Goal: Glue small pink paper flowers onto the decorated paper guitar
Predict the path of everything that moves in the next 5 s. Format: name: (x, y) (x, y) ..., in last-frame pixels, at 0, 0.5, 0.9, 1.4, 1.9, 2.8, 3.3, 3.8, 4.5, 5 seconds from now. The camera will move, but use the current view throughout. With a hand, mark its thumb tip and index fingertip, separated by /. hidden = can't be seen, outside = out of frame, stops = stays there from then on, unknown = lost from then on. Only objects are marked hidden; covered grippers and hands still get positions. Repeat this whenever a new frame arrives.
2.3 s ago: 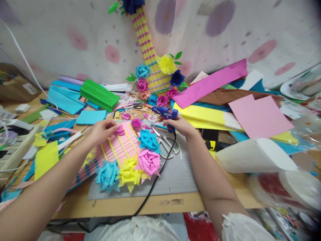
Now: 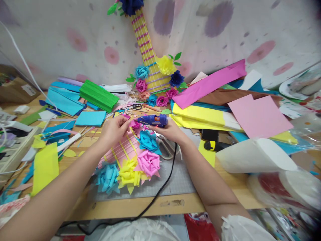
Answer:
blue hot glue gun: (156, 120) (155, 121) (172, 116) (176, 116) (173, 121) stops
small magenta paper petal: (127, 118) (127, 117) (127, 117) (124, 113) (126, 116) (143, 117) (145, 122) (147, 117) (144, 126) (141, 126)
left hand: (131, 121)/(129, 127) (131, 120)/(129, 126) (133, 118)/(129, 123) (131, 117)/(128, 116) (134, 120)/(129, 116) (143, 116)/(139, 114) (146, 123)/(142, 125) (142, 127)/(146, 121) (139, 125)/(139, 125) (139, 125)/(138, 125)
right hand: (148, 128)/(145, 120) (148, 129)/(145, 124) (164, 124)/(162, 118) (169, 126)/(170, 120) (171, 128)/(172, 119) (147, 123)/(148, 122) (144, 125)/(147, 120) (148, 122)/(147, 123) (144, 127)/(143, 127) (141, 127)/(140, 127)

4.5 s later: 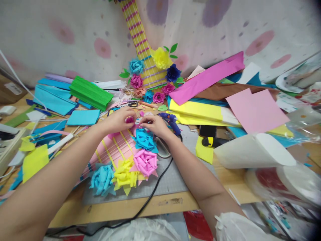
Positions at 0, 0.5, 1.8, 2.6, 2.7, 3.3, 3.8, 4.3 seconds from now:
left hand: (134, 124)/(135, 123) (134, 123)/(133, 124) (133, 126)/(138, 117) (113, 117)/(110, 111) (109, 118)/(106, 112) (108, 122)/(104, 119) (109, 124)/(104, 120) (107, 126)/(104, 121)
right hand: (140, 126)/(139, 125) (137, 125)/(136, 125) (143, 127)/(138, 121) (136, 128)/(137, 122) (134, 128)/(136, 120) (133, 128)/(135, 116) stops

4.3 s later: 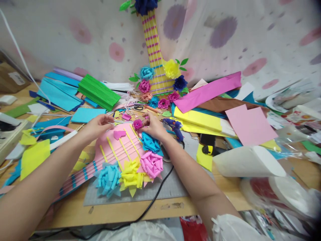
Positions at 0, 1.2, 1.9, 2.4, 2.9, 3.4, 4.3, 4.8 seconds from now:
blue hot glue gun: (175, 125) (175, 125) (176, 126) (176, 123) (169, 121) (163, 125) (165, 123) (171, 119)
small magenta paper petal: hidden (118, 133) (119, 133) (117, 129) (133, 121) (136, 123) (138, 124) (132, 116)
left hand: (116, 126)/(113, 121) (117, 127)/(114, 123) (120, 133)/(114, 131) (119, 127)/(115, 128) (133, 120)/(131, 121) (136, 121)/(133, 122) (138, 122)/(135, 123) (132, 114)/(129, 115)
right hand: (139, 130)/(142, 118) (152, 126)/(153, 121) (177, 135)/(176, 126) (171, 131)/(171, 126) (162, 127)/(159, 122) (156, 133)/(152, 125) (157, 131)/(153, 124) (164, 124)/(162, 121)

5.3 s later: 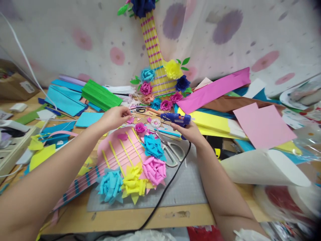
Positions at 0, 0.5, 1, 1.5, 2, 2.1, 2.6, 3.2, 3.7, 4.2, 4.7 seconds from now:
blue hot glue gun: (179, 118) (182, 122) (184, 134) stops
small magenta paper petal: (130, 120) (131, 121) (140, 119) (147, 123) (149, 122) (149, 123) (154, 119) (147, 124) (144, 126) stops
left hand: (132, 118)/(130, 118) (132, 119)/(131, 120) (141, 115)/(140, 116) (148, 122)/(151, 110) (148, 124)/(152, 112) (148, 124)/(152, 113) (151, 123)/(151, 121) (143, 129)/(143, 129) (142, 130)/(143, 130) (142, 130)/(142, 130) (139, 129)/(144, 125)
right hand: (170, 124)/(171, 125) (172, 127)/(173, 125) (176, 137)/(178, 136) (178, 125)/(186, 115) (152, 124)/(152, 117) (151, 125)/(151, 120) (156, 118)/(155, 118) (148, 122)/(148, 123) (146, 124)/(145, 124) stops

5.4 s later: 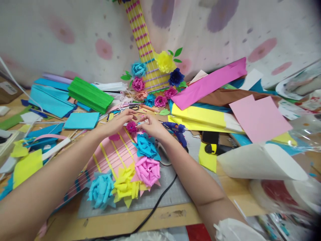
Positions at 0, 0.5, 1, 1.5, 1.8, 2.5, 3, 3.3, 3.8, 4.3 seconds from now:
left hand: (133, 117)/(137, 114) (132, 117)/(136, 115) (130, 117)/(135, 115) (123, 113)/(126, 112) (111, 114)/(115, 113) (107, 125)/(105, 122) (96, 129)/(95, 123) (101, 119)/(103, 114) (108, 133)/(105, 133) (119, 137)/(115, 136)
right hand: (139, 127)/(140, 122) (140, 128)/(140, 122) (136, 131)/(134, 124) (135, 132)/(133, 122) (134, 133)/(133, 121) (132, 133)/(133, 121) (147, 121)/(148, 119) (149, 126)/(146, 123) (146, 124)/(146, 126) (144, 127)/(144, 128)

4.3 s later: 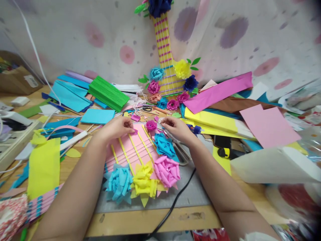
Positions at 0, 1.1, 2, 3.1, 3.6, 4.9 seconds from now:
blue hot glue gun: (196, 130) (196, 130) (196, 130) (196, 130) (196, 130) (174, 116)
small magenta paper petal: (133, 131) (131, 132) (153, 125) (126, 112) (128, 113) (138, 121)
left hand: (138, 132)/(133, 132) (134, 126)/(131, 126) (155, 125)/(152, 125) (125, 113)/(124, 112) (126, 113)/(125, 114) (139, 122)/(137, 123)
right hand: (162, 124)/(161, 126) (162, 121)/(163, 123) (151, 127)/(155, 120) (143, 134)/(141, 133) (149, 128)/(145, 126) (166, 123)/(164, 119)

